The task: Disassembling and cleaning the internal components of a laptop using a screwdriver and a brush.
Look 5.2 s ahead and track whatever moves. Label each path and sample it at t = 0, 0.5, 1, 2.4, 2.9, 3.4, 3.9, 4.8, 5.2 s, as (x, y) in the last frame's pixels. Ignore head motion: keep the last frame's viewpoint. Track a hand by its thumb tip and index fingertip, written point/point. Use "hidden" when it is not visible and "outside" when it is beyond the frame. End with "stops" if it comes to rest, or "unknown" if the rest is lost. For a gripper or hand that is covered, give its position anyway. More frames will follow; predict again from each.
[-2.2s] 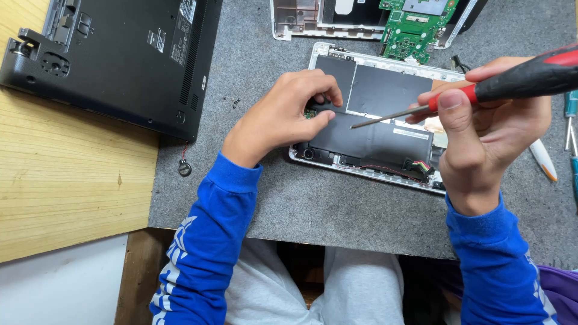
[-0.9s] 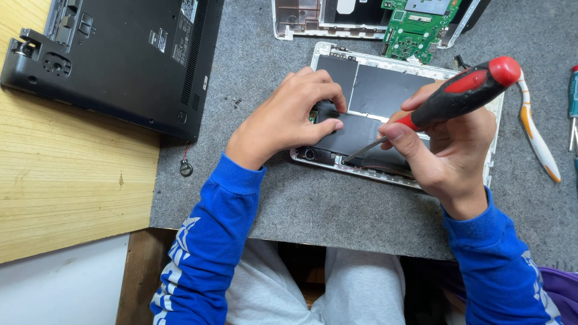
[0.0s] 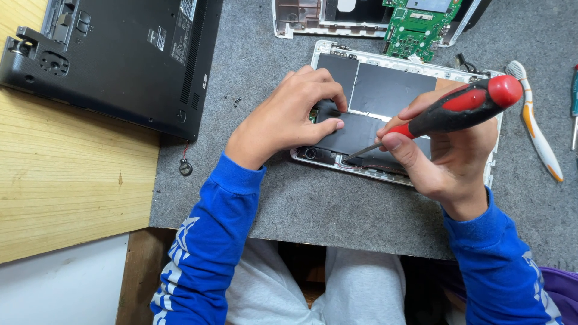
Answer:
large red and black screwdriver: (432, 120) (430, 127) (430, 127) (413, 120) (416, 108) stops
left hand: (342, 126)/(341, 113) (342, 127)/(341, 114) (343, 126)/(343, 117) (365, 170)/(360, 158) (366, 164)/(362, 162) (366, 163)/(369, 158) stops
right hand: (384, 130)/(402, 118) (381, 138)/(399, 121) (381, 137)/(399, 123) (359, 141)/(387, 129) (380, 136)/(384, 109) (381, 136)/(388, 110) (379, 136)/(387, 112) (379, 137)/(392, 112) (373, 137)/(392, 111)

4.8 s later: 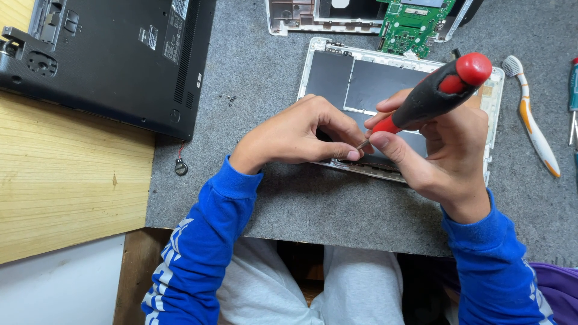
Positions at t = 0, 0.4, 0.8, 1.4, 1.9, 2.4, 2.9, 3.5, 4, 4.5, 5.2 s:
large red and black screwdriver: (414, 108) (412, 105) (412, 105) (415, 124) (419, 134) (514, 97) (513, 79) (511, 69) (546, 74) (537, 95) (537, 95)
small teal screwdriver with red cap: (574, 97) (574, 97) (574, 97) (574, 97) (574, 97) (574, 97) (574, 97) (574, 97) (574, 97) outside (464, 77)
left hand: (362, 159)/(366, 158) (360, 160)/(364, 159) (360, 158)/(365, 159) (361, 162)/(360, 165) (361, 167)/(359, 166) (360, 138)/(372, 113) (368, 116)/(359, 126) (375, 133)/(388, 112) (376, 132)/(367, 139) (371, 124)/(379, 127) (356, 90)/(368, 92)
right hand: (374, 135)/(387, 109) (367, 135)/(387, 108) (365, 134)/(385, 107) (351, 154)/(380, 137) (356, 155)/(397, 136) (468, 74)/(510, 83) (467, 66)/(501, 66) (495, 49)/(502, 55) (523, 69)/(558, 81) (555, 90)/(567, 105) (446, 76)/(467, 64)

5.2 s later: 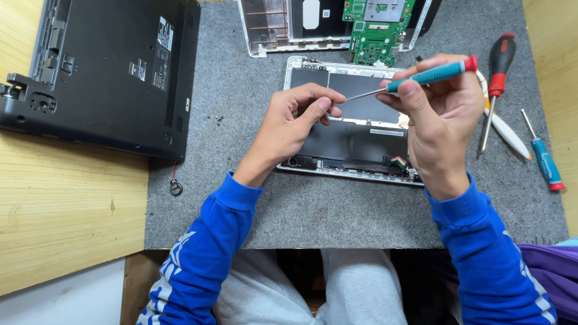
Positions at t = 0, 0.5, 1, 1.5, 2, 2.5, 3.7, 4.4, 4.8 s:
small teal screwdriver with red cap: (415, 80) (401, 104) (387, 109) (375, 119) (370, 113) (334, 134) (332, 132) (321, 137) (328, 148)
left hand: (330, 99)/(342, 101) (325, 94)/(336, 110) (325, 95)/(340, 110) (323, 94)/(338, 109) (317, 96)/(329, 90) (327, 125)/(333, 119) (331, 159)/(334, 161) (321, 157)/(336, 106) (329, 147)/(341, 136)
right hand: (405, 80)/(421, 69) (383, 104)/(411, 96) (377, 107)/(406, 102) (365, 118)/(391, 112) (366, 113)/(388, 100) (333, 141)/(338, 126) (321, 144)/(335, 142) (318, 150)/(336, 133) (309, 158)/(329, 151)

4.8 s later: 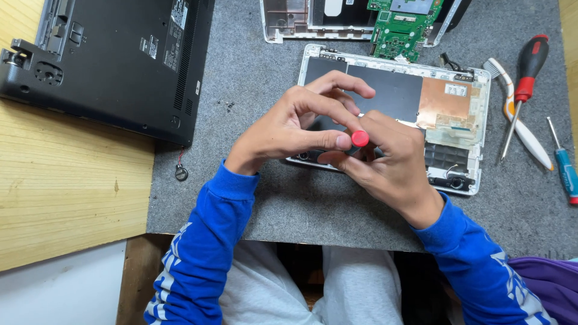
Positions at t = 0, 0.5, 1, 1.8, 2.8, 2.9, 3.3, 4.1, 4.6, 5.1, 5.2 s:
small teal screwdriver with red cap: (356, 144) (350, 141) (347, 130) (358, 141) (392, 116) (381, 120) (380, 133) (402, 123) (464, 43) (415, 97) (415, 103)
left hand: (349, 142)/(362, 132) (336, 118)/(361, 129) (358, 152)/(373, 124) (351, 150)/(381, 135) (221, 102)/(214, 106) (218, 98)/(213, 101) (236, 148)/(233, 137) (303, 43)/(306, 55) (308, 62)/(316, 78) (335, 79)/(345, 91) (335, 81)/(345, 93)
right hand: (324, 152)/(345, 147) (321, 156)/(339, 145) (335, 141)/(336, 130) (339, 149)/(341, 140) (390, 120)/(382, 113) (380, 126)/(370, 110) (382, 145)/(375, 117) (400, 131)/(390, 102) (432, 43)/(444, 40) (377, 105)/(400, 97) (376, 109)/(398, 100)

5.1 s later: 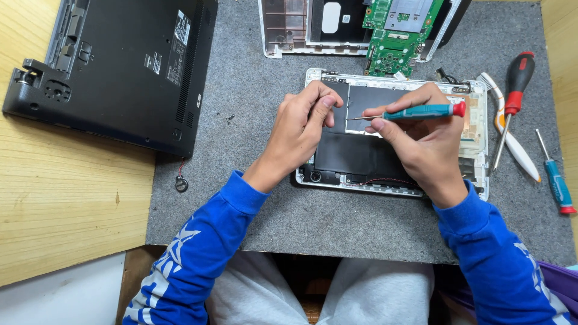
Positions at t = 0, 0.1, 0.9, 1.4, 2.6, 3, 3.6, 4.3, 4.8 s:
small teal screwdriver with red cap: (408, 113) (408, 118) (401, 128) (396, 135) (488, 144) (445, 168) (435, 177) (421, 169) hidden
open white laptop chassis with battery: (393, 135) (393, 135) (393, 135) (393, 135) (362, 126) stops
left hand: (332, 95)/(342, 106) (332, 97)/(341, 108) (338, 104)/(342, 122) (339, 105)/(344, 121) (330, 118)/(324, 92) (374, 179)/(380, 170) (376, 165)/(373, 166) (456, 166)/(488, 164) (452, 173)/(472, 174)
right hand: (372, 120)/(394, 113) (371, 123)/(392, 116) (365, 125)/(383, 122) (360, 127)/(374, 126) (449, 143)/(464, 143) (410, 169)/(431, 166) (405, 174)/(421, 173) (419, 183)/(426, 190) (410, 183)/(412, 158)

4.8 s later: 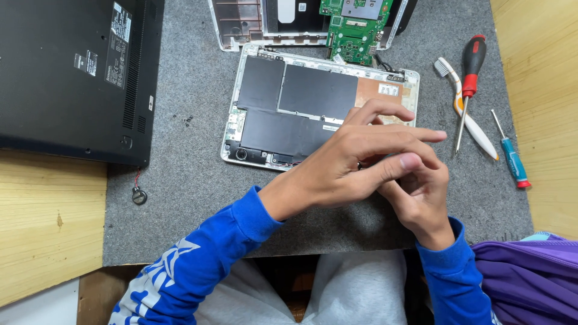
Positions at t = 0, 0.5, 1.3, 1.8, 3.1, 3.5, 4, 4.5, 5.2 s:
small teal screwdriver with red cap: hidden hidden (362, 161) (367, 153) (316, 74) hidden hidden hidden (239, 82)
white and orange toothbrush: (460, 108) (460, 108) (460, 108) (460, 108) (460, 108) (467, 114) (361, 192) (306, 210) (287, 134)
open white laptop chassis with battery: (322, 116) (322, 116) (322, 116) (322, 116) (322, 116) (325, 119) (332, 123) (349, 127) (350, 129)
left hand: (414, 161)/(434, 160) (412, 165)/(431, 169) (412, 162)/(431, 161) (407, 152)/(424, 153) (331, 74)/(348, 62) (269, 61)/(265, 45) (251, 77)/(238, 91) (270, 88)/(253, 79) (250, 78)/(254, 86)
right hand: (377, 173)/(377, 148) (377, 167)/(377, 159) (372, 163)/(382, 153) (368, 163)/(369, 141) (446, 132)/(483, 108) (473, 123)/(480, 110) (370, 216)/(380, 207) (319, 227)/(321, 234) (299, 152)/(312, 154)

